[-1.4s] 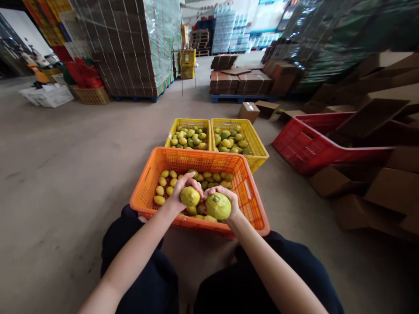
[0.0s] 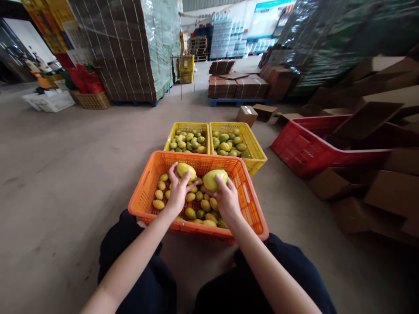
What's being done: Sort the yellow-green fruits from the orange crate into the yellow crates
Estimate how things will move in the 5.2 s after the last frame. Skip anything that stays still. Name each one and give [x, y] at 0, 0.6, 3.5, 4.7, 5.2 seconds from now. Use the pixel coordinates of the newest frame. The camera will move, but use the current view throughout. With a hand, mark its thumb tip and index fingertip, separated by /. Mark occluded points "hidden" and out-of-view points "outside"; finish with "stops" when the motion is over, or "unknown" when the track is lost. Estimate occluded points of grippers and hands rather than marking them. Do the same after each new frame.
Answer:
small yellow lemon: [186, 172] [191, 175] [169, 197] stops
large pale yellow-green lemon: [215, 180] [212, 177] [231, 146] [226, 147] [226, 147]
left hand: [188, 170]/[179, 164] [195, 184]/[186, 168] [170, 202]/[169, 198] [194, 194]/[189, 191] unknown
right hand: [216, 175]/[217, 172] [206, 187]/[218, 170] [238, 147]/[231, 151] [253, 179]/[252, 177] [251, 173]/[250, 171]

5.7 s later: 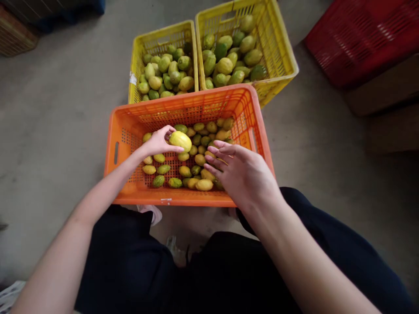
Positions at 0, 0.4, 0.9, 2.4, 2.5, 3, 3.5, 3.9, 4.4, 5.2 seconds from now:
large yellow lemon: [180, 141] [197, 162] [238, 148] [175, 207] [173, 206] [183, 170] [177, 172] [166, 165] [151, 176] [121, 188]
wrinkled light green lemon: [164, 169] [164, 169] [167, 167] [126, 232] [126, 230] [139, 196] [127, 203] [134, 200] [123, 227] [111, 232]
left hand: [183, 152]/[177, 135] [179, 136]/[181, 136] [175, 172]/[171, 169] [134, 181]/[160, 187] [135, 182]/[160, 188] [141, 161]/[151, 160] [134, 163]/[141, 161] [141, 164]/[152, 148] [136, 163]/[152, 159] [99, 171]/[129, 173]
right hand: [222, 146]/[220, 143] [200, 144]/[195, 143] [248, 124]/[232, 129] [182, 182]/[167, 188] [179, 186]/[165, 190] [185, 153]/[184, 154] [170, 163]/[179, 156] [157, 169]/[167, 145] [135, 223]/[132, 193] [144, 199]/[136, 179]

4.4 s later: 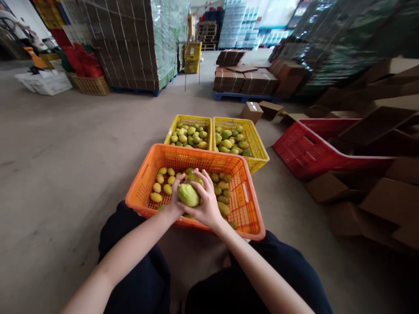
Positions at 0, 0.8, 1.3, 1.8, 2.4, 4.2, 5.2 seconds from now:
large yellow lemon: [195, 181] [183, 178] [184, 179] [184, 179] [180, 171] [165, 169] [210, 152]
wrinkled light green lemon: [189, 194] [199, 185] [198, 187] [204, 183] [216, 177] hidden hidden
left hand: [184, 173]/[194, 173] [179, 166]/[189, 173] [180, 168]/[191, 174] [177, 169]/[183, 170] [174, 162]/[180, 155] [150, 161]/[157, 156] unknown
right hand: [178, 207]/[183, 186] [190, 192]/[193, 176] [190, 193]/[194, 178] [205, 174]/[204, 171] [220, 165]/[212, 158] [196, 176]/[196, 178] [204, 229]/[204, 217]

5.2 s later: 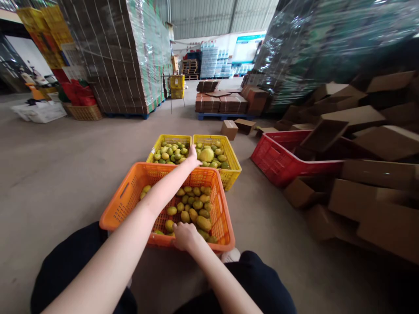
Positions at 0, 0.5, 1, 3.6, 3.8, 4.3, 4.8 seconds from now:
large yellow lemon: [189, 167] [206, 158] stops
large green lemon: hidden [174, 186] [174, 186] [189, 204] [202, 193] [191, 204] [189, 212]
small yellow-green lemon: hidden hidden hidden hidden [169, 181] [156, 194] [155, 197]
right hand: [173, 241]/[175, 229] [172, 232]/[172, 226] [177, 236]/[177, 227] [197, 183]/[203, 179] [207, 175]/[202, 178] [186, 184]/[178, 189] [176, 196]/[167, 195]

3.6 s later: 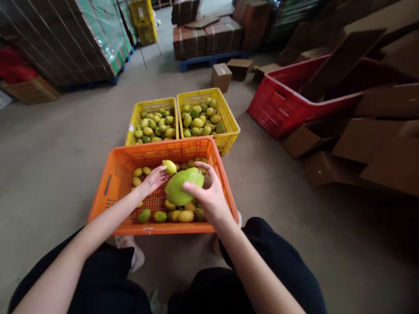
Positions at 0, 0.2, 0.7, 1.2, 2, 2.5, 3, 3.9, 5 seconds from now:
large green lemon: [183, 187] [197, 170] [185, 186] [184, 197] [185, 202] [184, 196] [169, 179] [153, 180] [153, 180]
small yellow-green lemon: hidden [150, 174] [133, 201] [129, 210] [126, 218] [130, 209] [145, 203] [142, 196] [143, 202]
right hand: [181, 182]/[192, 166] [195, 162]/[190, 164] [166, 184]/[157, 191] [154, 208]/[143, 207] [150, 218]/[139, 216] [149, 205]/[143, 203] [143, 193]/[141, 183] [134, 204]/[142, 186] [135, 200]/[141, 188]

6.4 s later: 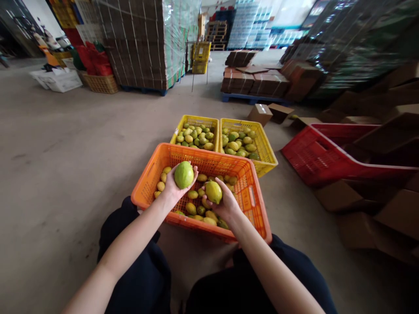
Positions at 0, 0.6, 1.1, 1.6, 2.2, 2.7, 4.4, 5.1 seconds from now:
large green lemon: [184, 174] [187, 176] [186, 180] [190, 186] [180, 175] [183, 173] [252, 145] [252, 145]
small yellow-green lemon: [213, 192] [211, 183] [217, 185] [223, 195] [204, 197] hidden hidden hidden
left hand: [181, 166]/[186, 160] [182, 168]/[190, 165] [186, 162]/[194, 167] [191, 168]/[198, 174] [173, 164]/[177, 161] [174, 163]/[178, 159] [189, 189]/[189, 194] [201, 191]/[198, 189]
right hand: [212, 177]/[208, 183] [215, 177]/[209, 179] [221, 174]/[215, 176] [224, 179]/[217, 185] [201, 188]/[197, 191] [207, 160]/[202, 162] [216, 219]/[218, 210] [243, 205]/[244, 200]

